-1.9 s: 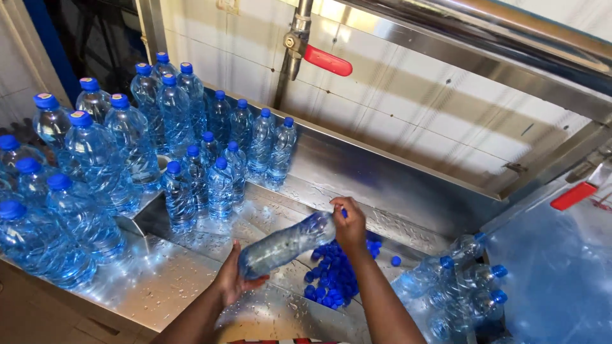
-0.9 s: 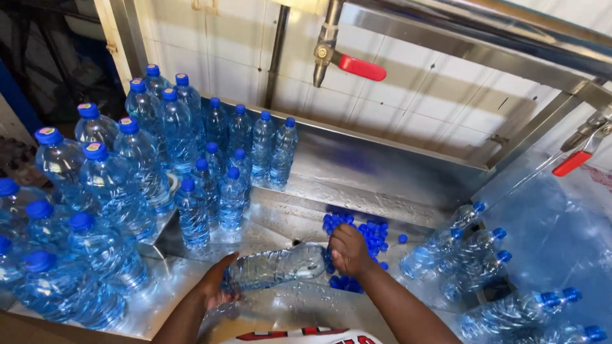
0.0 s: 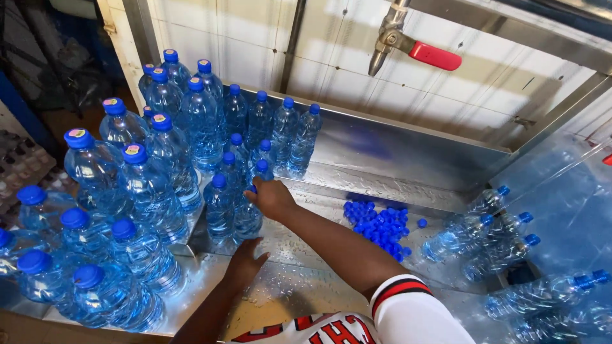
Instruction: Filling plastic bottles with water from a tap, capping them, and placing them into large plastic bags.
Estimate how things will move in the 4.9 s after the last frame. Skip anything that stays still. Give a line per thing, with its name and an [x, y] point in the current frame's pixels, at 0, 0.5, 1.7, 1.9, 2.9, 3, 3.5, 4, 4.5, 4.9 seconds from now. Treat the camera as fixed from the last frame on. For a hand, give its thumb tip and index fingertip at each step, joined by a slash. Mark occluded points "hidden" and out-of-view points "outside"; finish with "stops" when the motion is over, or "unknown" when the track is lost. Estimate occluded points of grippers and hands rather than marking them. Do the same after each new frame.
uncapped clear plastic bottle: [531, 297] [531, 297] [531, 297] [532, 296] [499, 279] [498, 278] [498, 287] [497, 288] [502, 284] [503, 283]
left hand: [269, 252]/[263, 237] [272, 254]/[256, 231] [457, 284]/[449, 270] [537, 299]/[519, 269] [344, 266]/[335, 260] [356, 272]/[344, 269] [364, 219]/[344, 207] [372, 238]/[356, 216] [289, 301]/[246, 290] [411, 284]/[385, 258]
right hand: [245, 192]/[256, 189] [339, 242]/[340, 236] [553, 306]/[600, 305] [547, 310]/[584, 300] [497, 280]/[516, 274] [497, 277]/[517, 272] [498, 285]/[516, 276] [500, 285]/[519, 276] stops

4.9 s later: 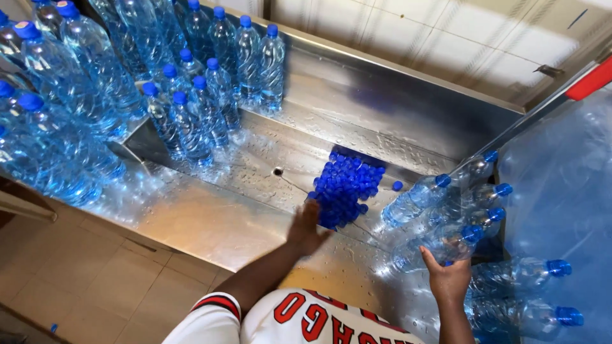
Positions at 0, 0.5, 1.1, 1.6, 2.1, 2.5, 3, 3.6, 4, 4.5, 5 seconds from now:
uncapped clear plastic bottle: [413, 202] [413, 202] [413, 202] [413, 202] [413, 202] [409, 205] [410, 203] [410, 200] [409, 198] [410, 198] [383, 181]
uncapped clear plastic bottle: [438, 249] [431, 257] [276, 188] [275, 168] [381, 228] [427, 238] [425, 237] [428, 233] [427, 231] [428, 227] [418, 208]
left hand: [335, 228]/[320, 200] [183, 191]/[150, 181] [277, 217]/[275, 175] [282, 192]/[271, 160] [383, 235]/[391, 205] [400, 217]/[402, 178] [420, 216]/[410, 172] [424, 212]/[404, 176] [423, 212]/[405, 175] [423, 208]/[413, 179] [394, 190]/[384, 165]
right hand: [421, 248]/[455, 239] [418, 256]/[449, 248] [281, 216]/[303, 186] [344, 222]/[337, 215] [375, 239]/[401, 208] [408, 235]/[446, 235] [407, 235]/[455, 232] [413, 232]/[450, 226] [411, 231]/[446, 225] [408, 229]/[443, 223] [403, 206]/[428, 205]

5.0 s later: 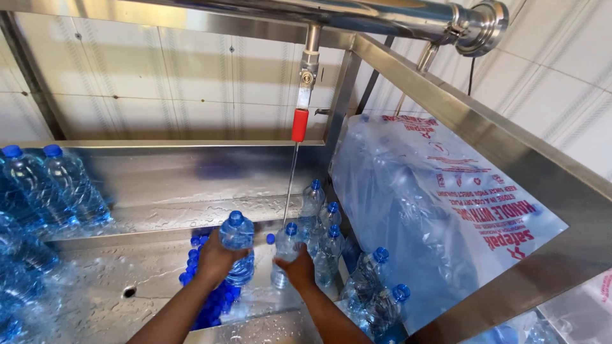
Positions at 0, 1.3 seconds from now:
uncapped clear plastic bottle: [237, 247] [113, 339]
left hand: [249, 252]/[233, 232] [129, 343]/[103, 315]
right hand: [273, 258]/[296, 245] [280, 270]/[303, 256]

